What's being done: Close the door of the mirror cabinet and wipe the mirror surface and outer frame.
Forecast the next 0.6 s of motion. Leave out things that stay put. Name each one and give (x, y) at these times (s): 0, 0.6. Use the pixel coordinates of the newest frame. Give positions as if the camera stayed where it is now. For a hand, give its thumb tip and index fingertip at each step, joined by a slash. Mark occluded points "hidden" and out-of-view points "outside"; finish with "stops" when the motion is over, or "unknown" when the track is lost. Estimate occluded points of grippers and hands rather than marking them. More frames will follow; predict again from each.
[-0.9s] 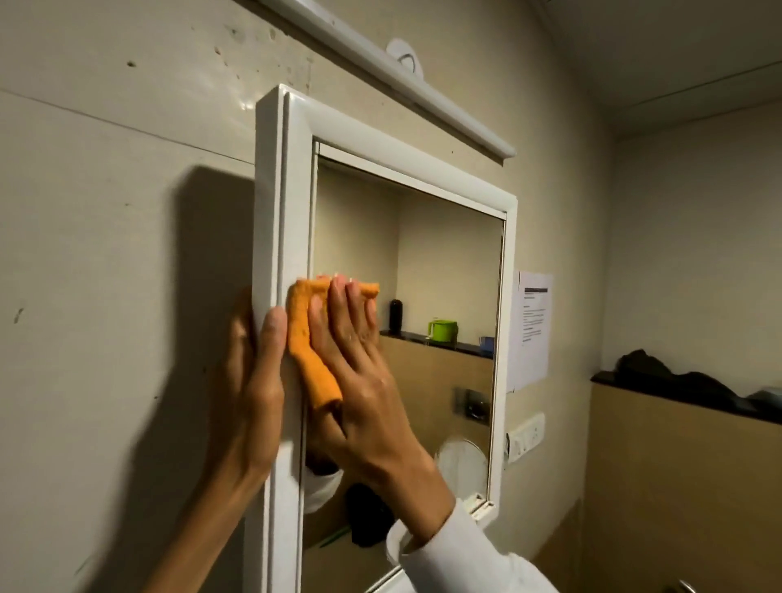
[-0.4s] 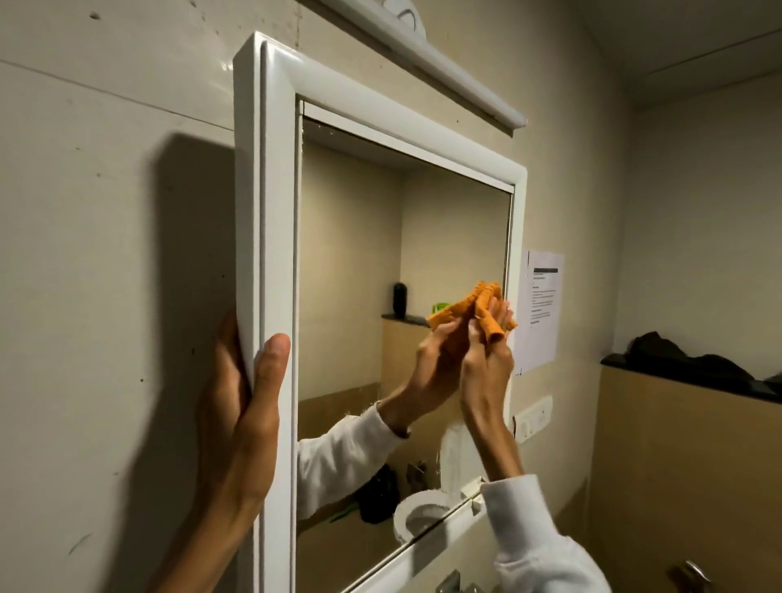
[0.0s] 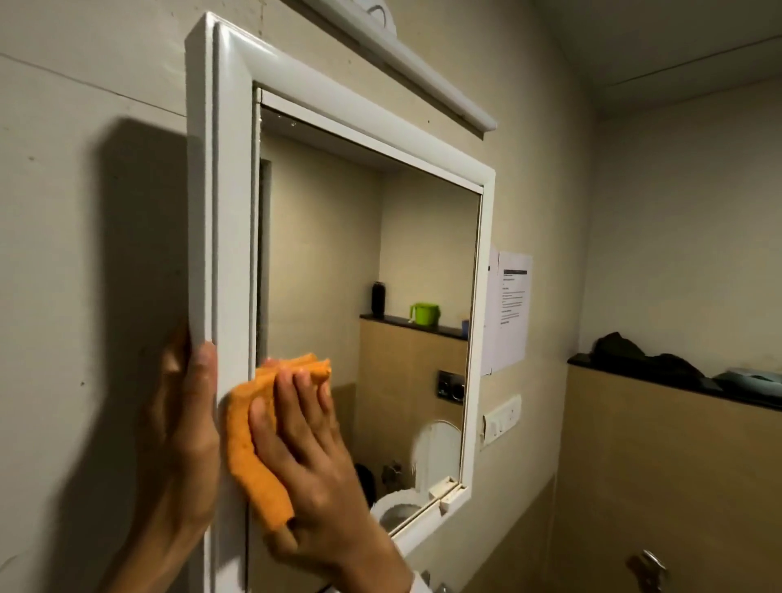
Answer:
orange sponge cloth: (269, 428) (427, 375)
left hand: (190, 356)/(218, 337) (204, 399)/(216, 369)
right hand: (244, 475)/(265, 386) (404, 388)/(440, 356)

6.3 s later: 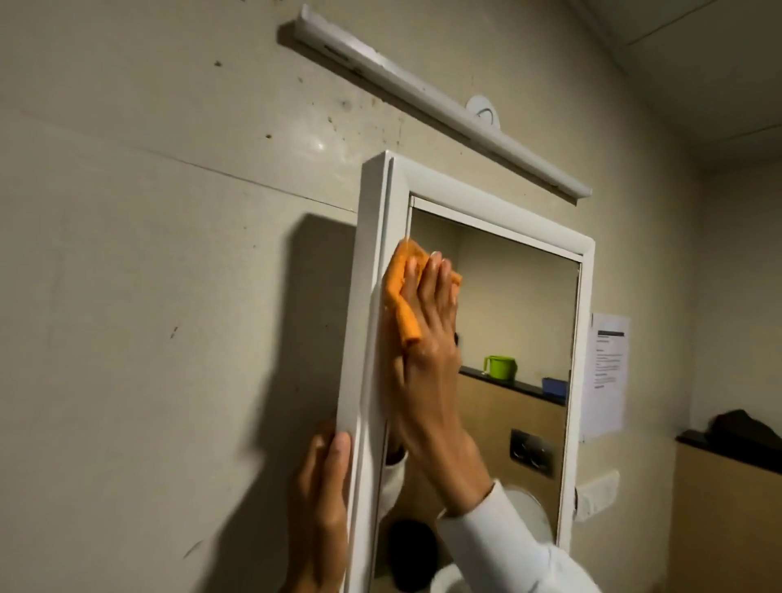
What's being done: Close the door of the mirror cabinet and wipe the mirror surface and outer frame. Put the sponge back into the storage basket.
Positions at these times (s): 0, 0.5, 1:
orange sponge cloth: (413, 286) (282, 521) outside

